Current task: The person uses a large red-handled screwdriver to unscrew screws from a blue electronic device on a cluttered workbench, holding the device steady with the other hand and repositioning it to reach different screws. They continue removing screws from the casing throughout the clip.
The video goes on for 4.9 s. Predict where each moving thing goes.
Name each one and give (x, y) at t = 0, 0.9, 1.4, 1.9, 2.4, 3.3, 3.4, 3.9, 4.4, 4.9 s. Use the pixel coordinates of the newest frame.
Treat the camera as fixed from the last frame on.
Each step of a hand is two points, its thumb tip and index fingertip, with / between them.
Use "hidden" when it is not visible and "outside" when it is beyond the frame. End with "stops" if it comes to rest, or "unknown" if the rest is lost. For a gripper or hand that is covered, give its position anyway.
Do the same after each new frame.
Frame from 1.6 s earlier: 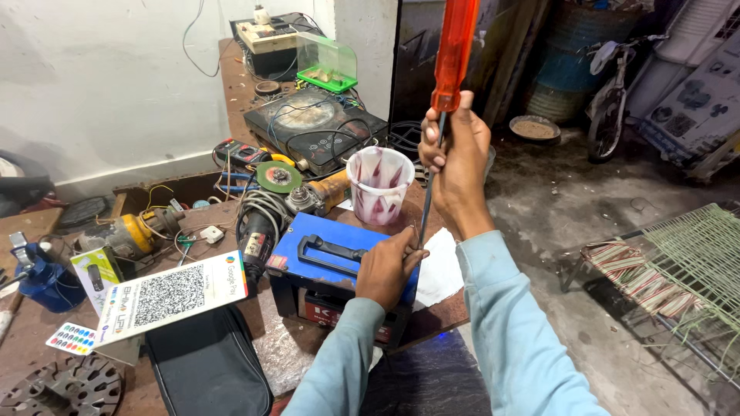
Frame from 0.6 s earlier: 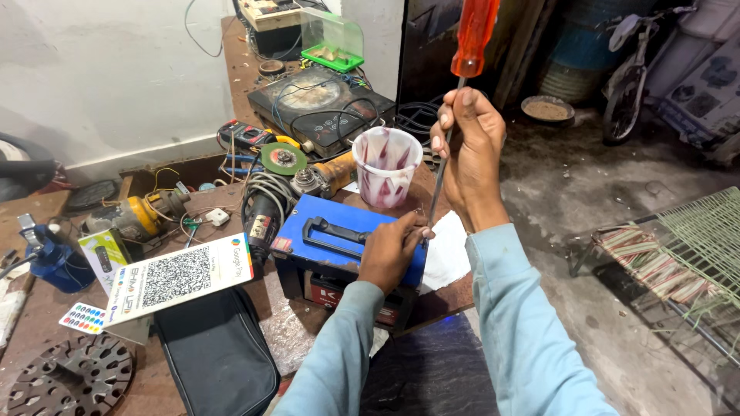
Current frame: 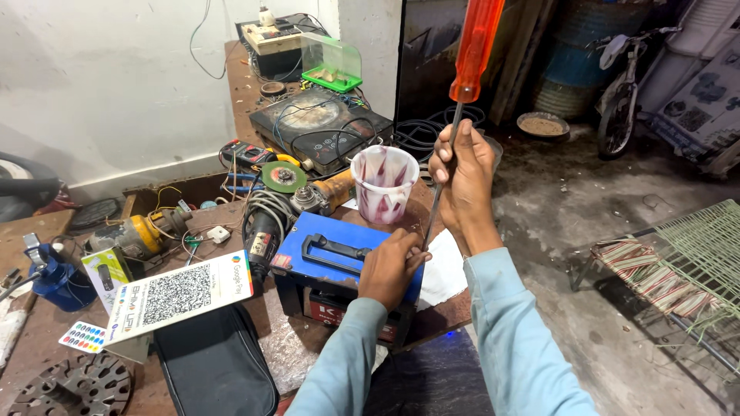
large red-handled screwdriver: (460, 106) (458, 102) (456, 100) (459, 98) (431, 102) (445, 97) (446, 95) (448, 96) (452, 94) (436, 93)
right hand: (470, 122)/(444, 141) (452, 136)/(445, 147) (450, 145)/(445, 140) (462, 139)/(438, 147) (438, 151)/(428, 155) (452, 153)/(433, 151) (444, 153)/(440, 152) (452, 155)/(437, 154) (454, 152)/(430, 155) (440, 151)/(425, 166)

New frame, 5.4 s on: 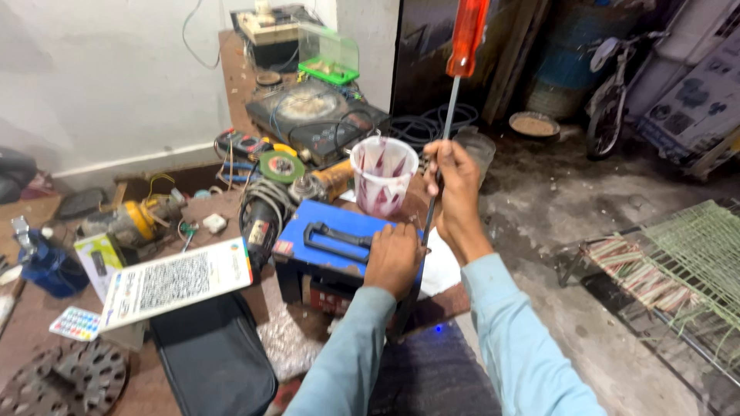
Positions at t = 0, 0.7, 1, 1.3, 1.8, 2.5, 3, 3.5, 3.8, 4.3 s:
large red-handled screwdriver: (457, 84) (477, 94) (480, 95) (458, 97) (458, 76) (571, 73) (524, 133) (504, 127) (489, 78) (427, 83)
left hand: (430, 252)/(414, 240) (426, 248)/(416, 239) (431, 250)/(416, 235) (421, 247)/(415, 240) (412, 238)/(408, 236) (468, 281)/(461, 277) (436, 284)/(431, 287) (451, 253)/(448, 252) (422, 214)/(423, 208) (392, 266)/(400, 250)
right hand: (445, 142)/(426, 153) (467, 142)/(452, 156) (474, 140)/(448, 156) (445, 142)/(426, 147) (453, 127)/(435, 139) (551, 124)/(532, 136) (520, 179)/(505, 191) (496, 174)/(481, 184) (476, 132)/(459, 143) (425, 141)/(409, 156)

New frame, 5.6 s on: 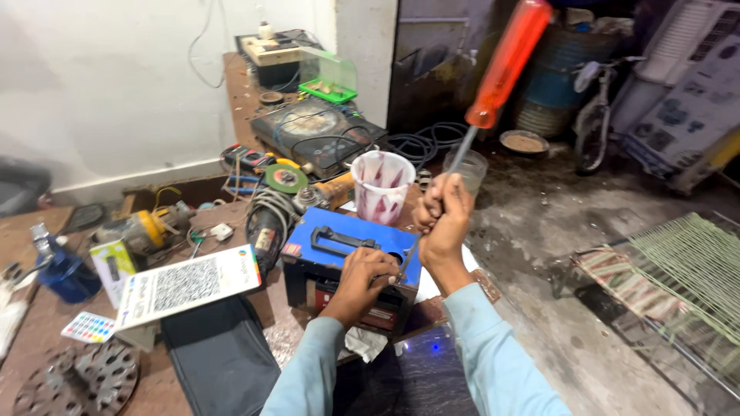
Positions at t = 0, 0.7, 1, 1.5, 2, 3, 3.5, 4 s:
large red-handled screwdriver: (473, 132) (462, 134) (454, 131) (438, 132) (429, 128) (423, 129) (417, 133) (422, 135)
left hand: (393, 283)/(398, 274) (400, 283)/(403, 276) (403, 282)/(405, 277) (406, 281)/(410, 275) (411, 276)/(410, 271) (412, 278)/(400, 278) (417, 285)/(400, 276) (417, 287)/(402, 280)
right hand: (457, 174)/(438, 195) (452, 177)/(433, 199) (447, 176)/(429, 199) (440, 169)/(425, 209) (446, 139)/(414, 138) (423, 159)/(424, 159) (422, 151)/(405, 161) (426, 163)/(407, 171)

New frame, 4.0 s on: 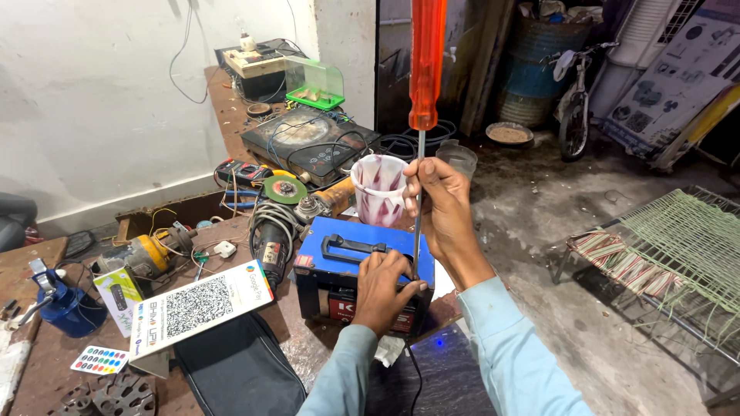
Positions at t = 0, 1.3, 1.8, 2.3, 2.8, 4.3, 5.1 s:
large red-handled screwdriver: (422, 135) (424, 135) (450, 123) (470, 122) (446, 118) (420, 120) (561, 125)
small dark screw: hidden (416, 279) (416, 279) hidden hidden (415, 278) (478, 288)
left hand: (426, 286)/(410, 280) (420, 293)/(415, 277) (421, 291)/(413, 276) (418, 291)/(411, 275) (418, 292)/(409, 276) (416, 285)/(412, 276) (479, 294)/(472, 286)
right hand: (428, 163)/(409, 172) (436, 163)/(421, 173) (444, 164)/(438, 170) (452, 169)/(441, 174) (441, 177)/(430, 191) (433, 177)/(411, 182) (532, 188)/(521, 194)

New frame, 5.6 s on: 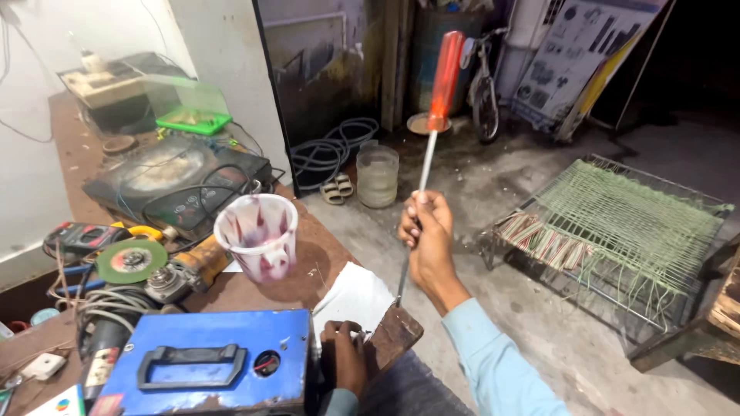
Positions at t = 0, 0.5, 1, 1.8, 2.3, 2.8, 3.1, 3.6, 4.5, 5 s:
large red-handled screwdriver: (431, 141) (388, 156) (349, 123) (266, 162) (162, 161) (118, 168) (117, 176) (100, 176) (113, 165) (110, 165)
left hand: (363, 332)/(360, 325) (348, 341)/(348, 318) (344, 310)/(343, 271) (232, 330)/(222, 306) (236, 331)/(220, 309) (234, 336)/(226, 319) (232, 338)/(222, 321) (214, 340)/(214, 331) stops
right hand: (419, 201)/(416, 201) (388, 205)/(384, 211) (354, 194)/(352, 199) (248, 212)/(239, 234) (165, 224)/(169, 251) (135, 236)/(145, 262) (132, 242)/(144, 269) (124, 243)/(129, 255) (143, 229)/(137, 246) (140, 231)/(134, 251)

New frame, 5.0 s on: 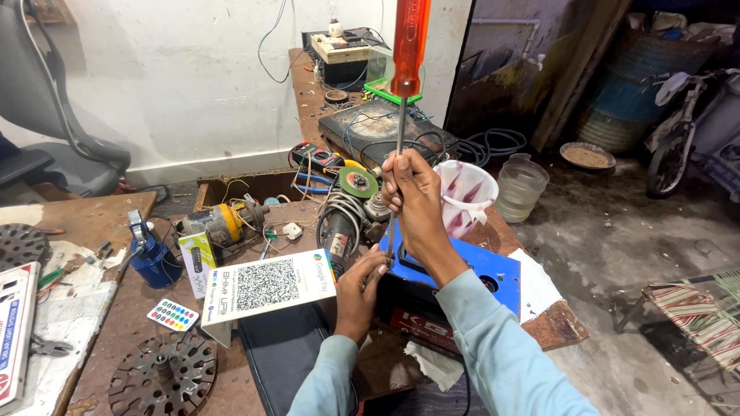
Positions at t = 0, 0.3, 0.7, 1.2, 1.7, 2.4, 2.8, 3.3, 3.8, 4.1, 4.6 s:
large red-handled screwdriver: (404, 103) (396, 101) (371, 105) (381, 102) (385, 112) (376, 103) (362, 105) (338, 114) (328, 117) (324, 119) (361, 103)
left hand: (384, 267)/(386, 260) (384, 266)/(385, 259) (391, 256)/(396, 253) (390, 253)/(389, 263) (390, 272)/(385, 272) (406, 265)/(393, 269) (413, 275)/(396, 264) (417, 280)/(398, 267) (417, 279)/(398, 263) (409, 276)/(395, 264) (400, 270)/(388, 269)
right hand: (401, 157)/(386, 172) (399, 154)/(381, 169) (383, 157)/(363, 174) (385, 77)/(364, 68) (411, 79)/(355, 104) (390, 129)/(367, 132) (369, 145)/(366, 148) (353, 156)/(340, 154) (348, 159)/(348, 166) (345, 163)/(344, 166) (373, 151)/(358, 164)

